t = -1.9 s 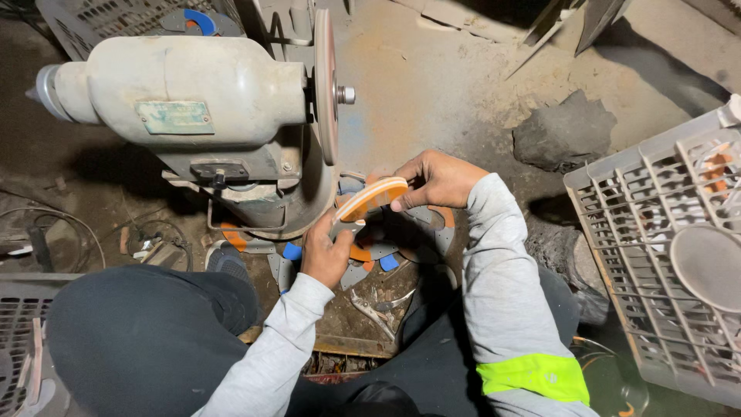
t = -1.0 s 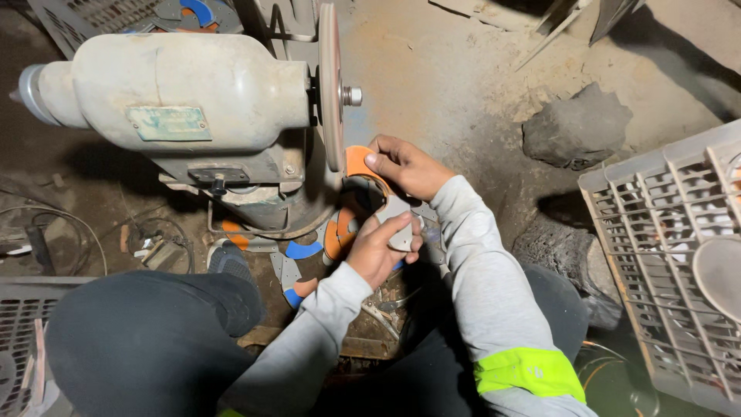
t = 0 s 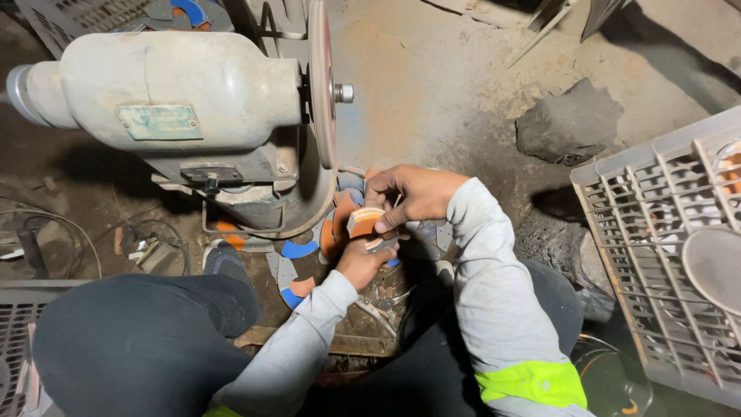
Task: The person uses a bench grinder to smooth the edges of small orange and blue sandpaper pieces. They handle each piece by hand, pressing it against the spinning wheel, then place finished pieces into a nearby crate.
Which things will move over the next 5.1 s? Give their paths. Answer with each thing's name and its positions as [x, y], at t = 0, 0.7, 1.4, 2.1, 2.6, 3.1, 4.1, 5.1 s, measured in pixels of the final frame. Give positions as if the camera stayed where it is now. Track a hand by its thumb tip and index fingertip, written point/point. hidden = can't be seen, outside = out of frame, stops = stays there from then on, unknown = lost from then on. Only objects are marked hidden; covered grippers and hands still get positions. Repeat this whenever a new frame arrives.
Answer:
curved orange and gray layered piece: [366, 225] [354, 247] [372, 237] [375, 208] [366, 168] [359, 160] [354, 163] [363, 181]
left hand: [393, 253]/[396, 246] [338, 252]/[318, 223] [354, 256]/[357, 230] [406, 230]/[405, 222] [394, 180]/[419, 164] [404, 165]/[428, 146] [376, 200]/[381, 212] [378, 217]/[369, 216]
right hand: [382, 233]/[378, 219] [386, 247]/[375, 237] [405, 252]/[378, 226] [372, 200]/[373, 182] [362, 183]/[367, 154] [355, 175]/[361, 142] [352, 156]/[370, 141] [359, 160]/[373, 170]

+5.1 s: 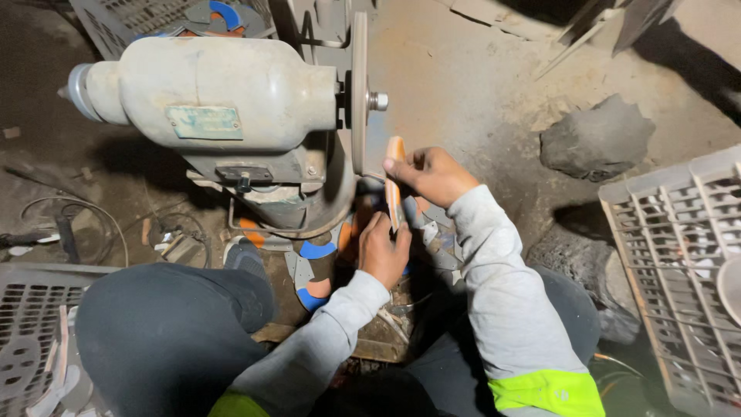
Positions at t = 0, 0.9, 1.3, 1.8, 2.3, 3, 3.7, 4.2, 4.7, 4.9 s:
curved orange and gray layered piece: [394, 188] [379, 194] [368, 183] [372, 179] [370, 177] [360, 189] [370, 185] stops
left hand: [406, 224]/[397, 222] [358, 214]/[358, 201] [354, 200]/[350, 186] [355, 205]/[353, 188] [356, 203]/[356, 188] [341, 208]/[340, 198] [352, 208]/[352, 194] [359, 203]/[360, 202] [355, 201]/[356, 197] [352, 200]/[353, 198]
right hand: [392, 167]/[403, 177] [399, 168]/[401, 151] [389, 155]/[393, 134] [390, 152]/[398, 127] [385, 161]/[395, 123] [377, 174]/[389, 146] [387, 168]/[398, 135] [384, 155]/[396, 122] [382, 156]/[394, 128] [383, 159]/[394, 134]

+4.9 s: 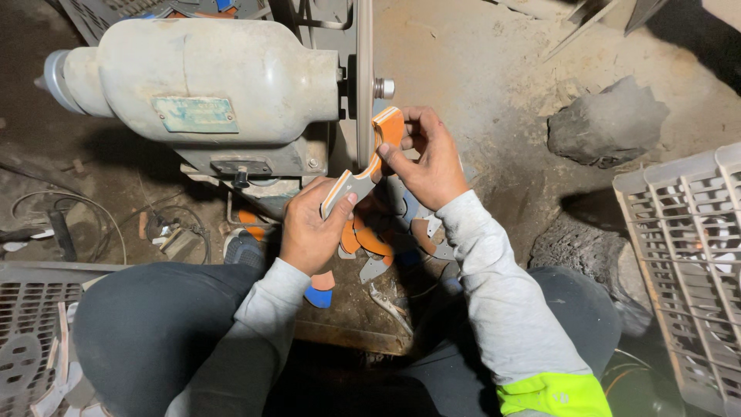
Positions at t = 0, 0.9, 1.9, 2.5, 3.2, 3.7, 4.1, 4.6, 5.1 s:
curved orange and gray layered piece: [369, 175] [350, 196] [375, 173] [372, 173] [359, 183] [350, 189] [346, 195] [358, 185] [363, 182]
left hand: [352, 195]/[353, 191] [326, 202]/[329, 187] [361, 197]/[365, 187] [356, 194]/[360, 188] [337, 195]/[338, 187] [324, 195]/[326, 181] [318, 201]/[322, 188] [335, 203]/[335, 188] [341, 195]/[342, 182]
right hand: [384, 149]/[395, 122] [373, 178]/[389, 166] [390, 140]/[402, 109] [387, 136]/[399, 107] [380, 151]/[395, 130] [374, 162]/[391, 148] [371, 172]/[386, 163] [390, 171]/[400, 151] [388, 154]/[403, 132]

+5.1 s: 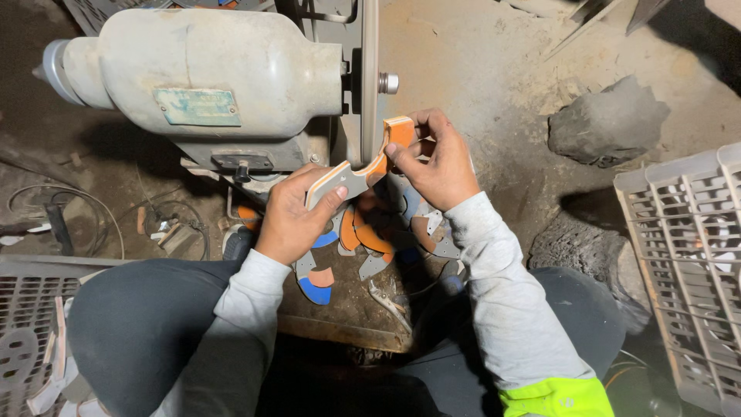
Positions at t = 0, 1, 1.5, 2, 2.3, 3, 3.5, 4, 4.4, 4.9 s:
curved orange and gray layered piece: [366, 176] [345, 191] [359, 187] [349, 191] [345, 194] [366, 182] [379, 199] [378, 175] stops
left hand: [344, 189]/[346, 176] [315, 193]/[316, 182] [334, 201]/[336, 184] [320, 196]/[324, 181] [316, 198]/[321, 185] [342, 232]/[353, 200] [355, 207]/[343, 173] [366, 192]/[342, 150] stops
right hand: [392, 148]/[406, 126] [371, 174]/[391, 165] [385, 167]/[399, 149] [373, 170]/[393, 159] [370, 174]/[393, 168] [407, 186]/[406, 155] [410, 167]/[416, 160] [407, 135]/[409, 138] stops

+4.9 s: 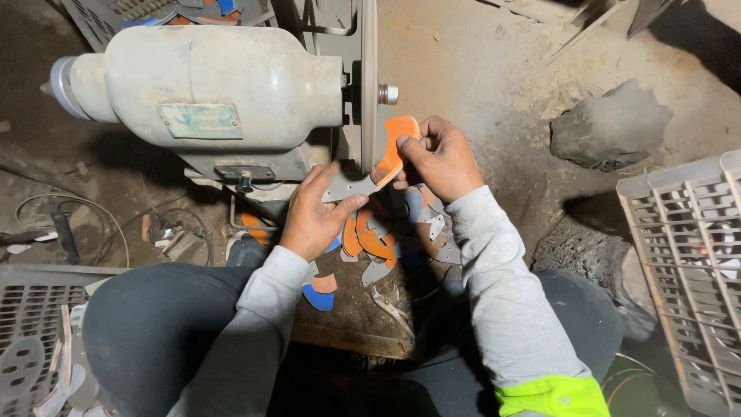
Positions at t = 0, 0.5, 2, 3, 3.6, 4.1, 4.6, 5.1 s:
curved orange and gray layered piece: [375, 181] [365, 184] [375, 180] [351, 193] [349, 212] [373, 188] [372, 183] [355, 192]
left hand: [363, 198]/[344, 162] [351, 202]/[336, 164] [342, 175]/[353, 173] [316, 182]/[327, 180] [320, 201]/[318, 193] [336, 185]/[351, 180] [336, 178]/[350, 175] [319, 185]/[333, 183]
right hand: [403, 140]/[407, 144] [394, 148]/[400, 153] [407, 142]/[406, 151] [382, 168]/[382, 176] [390, 205]/[385, 207] [406, 154]/[404, 155] [401, 144]/[401, 147] [384, 161]/[385, 169]

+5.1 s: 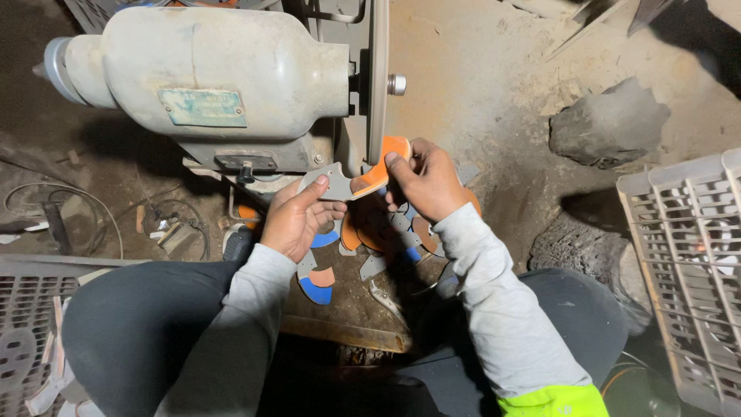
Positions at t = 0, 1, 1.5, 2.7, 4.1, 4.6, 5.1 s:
curved orange and gray layered piece: [358, 186] [369, 186] [356, 194] [378, 178] [362, 193] [379, 179] [362, 185]
left hand: [321, 179]/[335, 176] [333, 181]/[347, 176] [319, 187]/[332, 183] [341, 174]/[354, 170] [326, 184]/[332, 179] [344, 174]/[358, 172] [326, 177]/[342, 178]
right hand: [389, 155]/[389, 162] [407, 150]/[406, 157] [390, 160]/[395, 169] [411, 131]/[412, 142] [404, 169]/[400, 173] [414, 132]/[419, 145] [399, 148]/[403, 159]

